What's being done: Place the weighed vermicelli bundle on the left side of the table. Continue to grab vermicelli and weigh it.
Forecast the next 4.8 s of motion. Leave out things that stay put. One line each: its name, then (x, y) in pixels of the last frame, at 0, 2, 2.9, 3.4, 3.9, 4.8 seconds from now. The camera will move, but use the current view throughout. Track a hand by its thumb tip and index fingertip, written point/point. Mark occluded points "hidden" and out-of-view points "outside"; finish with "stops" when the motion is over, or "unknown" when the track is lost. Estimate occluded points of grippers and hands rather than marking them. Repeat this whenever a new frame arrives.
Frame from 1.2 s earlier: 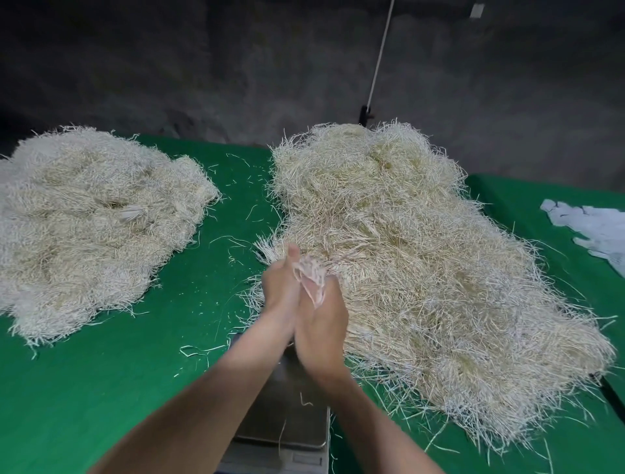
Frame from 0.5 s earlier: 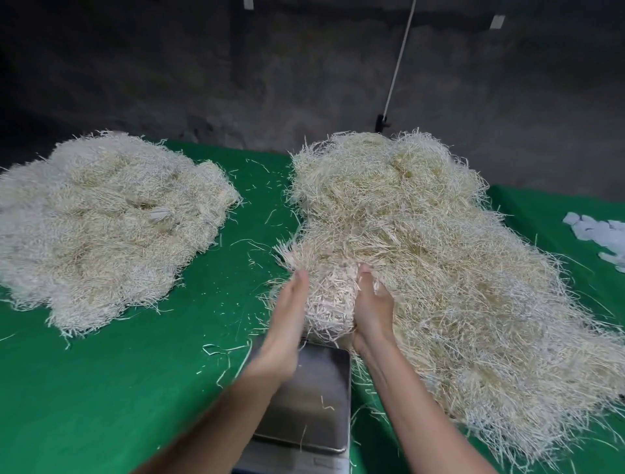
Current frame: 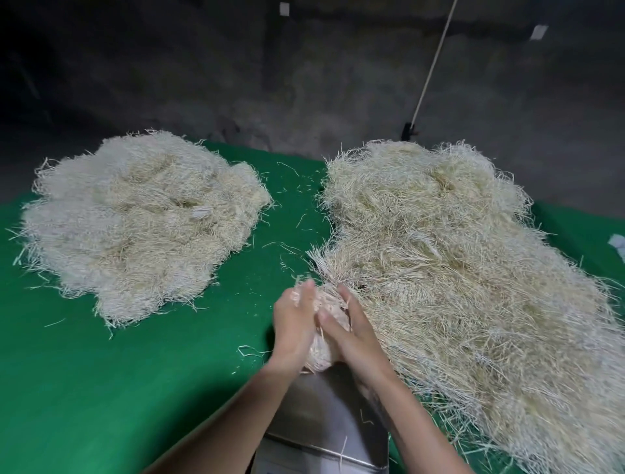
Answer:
pale vermicelli bundle: (323, 327) (204, 251) hidden hidden hidden hidden
pale vermicelli bundle: hidden hidden (510, 318) (490, 292) (471, 267) (471, 282)
left hand: (309, 276)/(305, 285) (238, 276)/(245, 272) (553, 332)/(486, 278) (506, 257)/(481, 250) (508, 234)/(502, 229) (466, 276)/(472, 269)
right hand: (315, 309)/(330, 282) (258, 318)/(262, 314) (541, 325)/(537, 286) (537, 300)/(547, 235) (504, 309)/(517, 271) (492, 285)/(490, 265)

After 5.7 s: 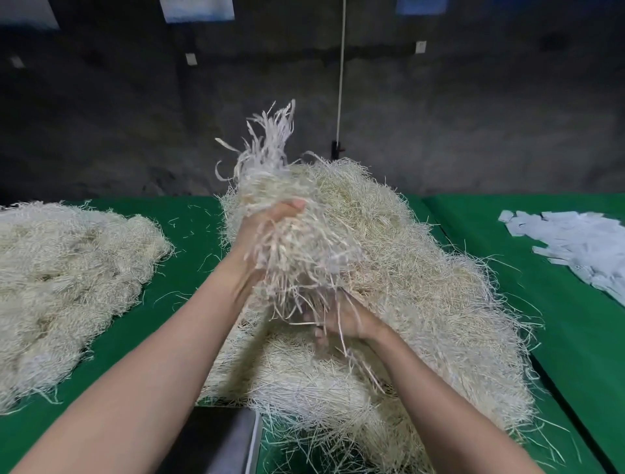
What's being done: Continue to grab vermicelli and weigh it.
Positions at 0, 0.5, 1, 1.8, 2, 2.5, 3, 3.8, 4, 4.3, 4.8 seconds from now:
pale vermicelli bundle: (291, 235) (315, 295) (307, 263) (211, 240) (232, 291) (220, 394) (206, 405) (210, 455) (205, 452) stops
right hand: (295, 308)/(309, 307) (342, 295)/(335, 279) (370, 313)/(363, 318) (231, 336)/(234, 335) (237, 305)/(220, 314) (201, 344)/(224, 361) (188, 362)/(208, 368) (199, 466)/(212, 422) outside/(215, 420) (209, 455)/(224, 400) (195, 424)/(184, 377)

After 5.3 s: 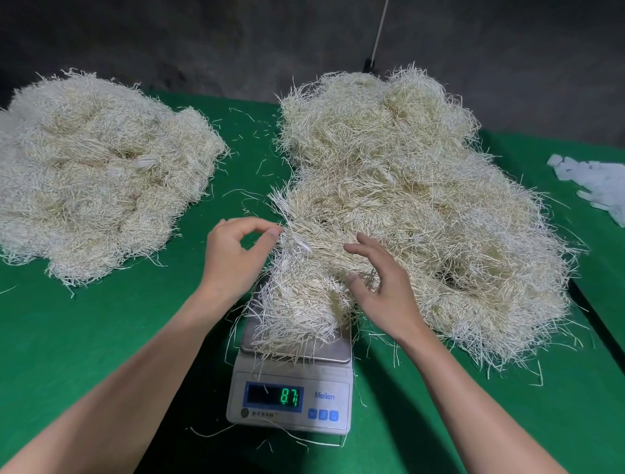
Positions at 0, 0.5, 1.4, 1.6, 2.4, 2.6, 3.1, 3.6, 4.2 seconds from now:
small tuft of vermicelli: hidden hidden (466, 213) (475, 202) (450, 186) (423, 193) (407, 178) (420, 200) (398, 174)
left hand: (276, 227)/(284, 227) (281, 225)/(290, 228) (470, 217)/(455, 183) (490, 202)/(483, 188) (470, 139)/(478, 140) (438, 139)/(414, 132) (415, 128)/(396, 128) (424, 204)/(403, 192) (400, 135)/(396, 134)
right hand: (346, 274)/(341, 243) (352, 272)/(346, 243) (477, 203)/(485, 213) (487, 178)/(496, 163) (440, 212)/(448, 178) (450, 230)/(456, 209) (492, 196)/(496, 172) (433, 223)/(431, 210) (460, 238)/(455, 213)

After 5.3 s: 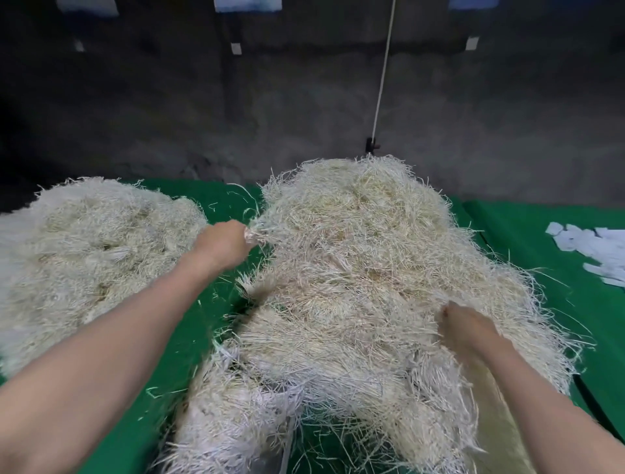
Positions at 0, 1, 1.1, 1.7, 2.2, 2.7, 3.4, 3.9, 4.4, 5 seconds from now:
pale vermicelli bundle: (232, 418) (232, 418) (232, 418) (232, 418) (232, 418) (232, 418) (226, 412) (245, 372) (295, 341) (285, 330)
small tuft of vermicelli: (259, 235) (215, 361) (216, 379) hidden hidden hidden hidden hidden hidden hidden
left hand: (254, 239)/(240, 250) (201, 350)/(206, 332) (202, 375)/(203, 361) (178, 359)/(176, 325) (169, 341)/(161, 328) (172, 333)/(170, 312) (193, 328)/(207, 308) (217, 328)/(232, 325) (264, 300)/(284, 300) (252, 285)/(277, 294)
right hand: (445, 321)/(447, 317) (232, 356)/(230, 339) (238, 372)/(228, 367) (236, 386)/(255, 320) (313, 348)/(286, 293) (266, 347)/(248, 312) outside/(185, 380) (221, 380)/(218, 325) (272, 289)/(294, 260) (279, 283)/(293, 289)

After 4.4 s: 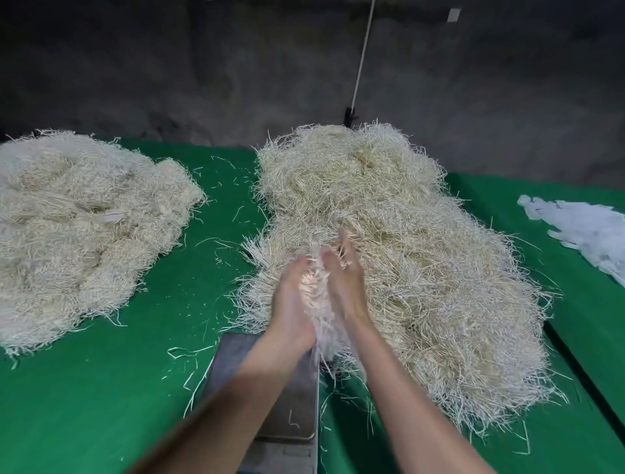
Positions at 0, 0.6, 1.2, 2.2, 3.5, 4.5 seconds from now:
pale vermicelli bundle: (320, 298) (313, 283) (305, 280) (310, 281) (329, 279) (320, 293)
left hand: (310, 255)/(325, 256) (295, 241)/(314, 251) (270, 263)/(282, 276) (285, 253)/(297, 270) (318, 251)/(318, 267) (290, 236)/(296, 261)
right hand: (318, 244)/(335, 218) (316, 241)/(321, 249) (286, 256)/(316, 225) (305, 277)/(300, 278) (333, 256)/(325, 268) (334, 277)/(334, 263)

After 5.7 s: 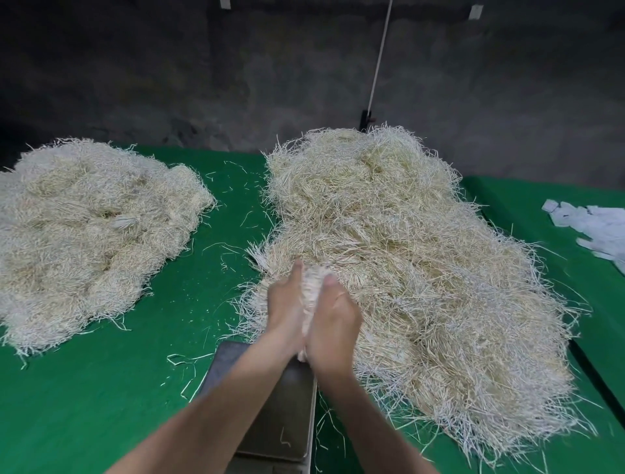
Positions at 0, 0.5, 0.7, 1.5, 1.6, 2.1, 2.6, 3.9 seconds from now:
pale vermicelli bundle: (311, 298) (307, 322) (320, 292) (297, 296) (301, 305) (320, 294) (298, 302) (232, 312)
left hand: (301, 262)/(315, 285) (320, 263)/(320, 288) (295, 247)/(309, 265) (278, 274)/(287, 281) (296, 284)/(301, 296) (291, 262)/(299, 274) (286, 274)/(294, 289) (223, 306)/(241, 302)
right hand: (326, 276)/(314, 306) (310, 263)/(320, 248) (341, 256)/(348, 257) (310, 271)/(291, 289) (317, 269)/(297, 299) (346, 257)/(339, 267) (309, 285)/(303, 316) (246, 280)/(257, 298)

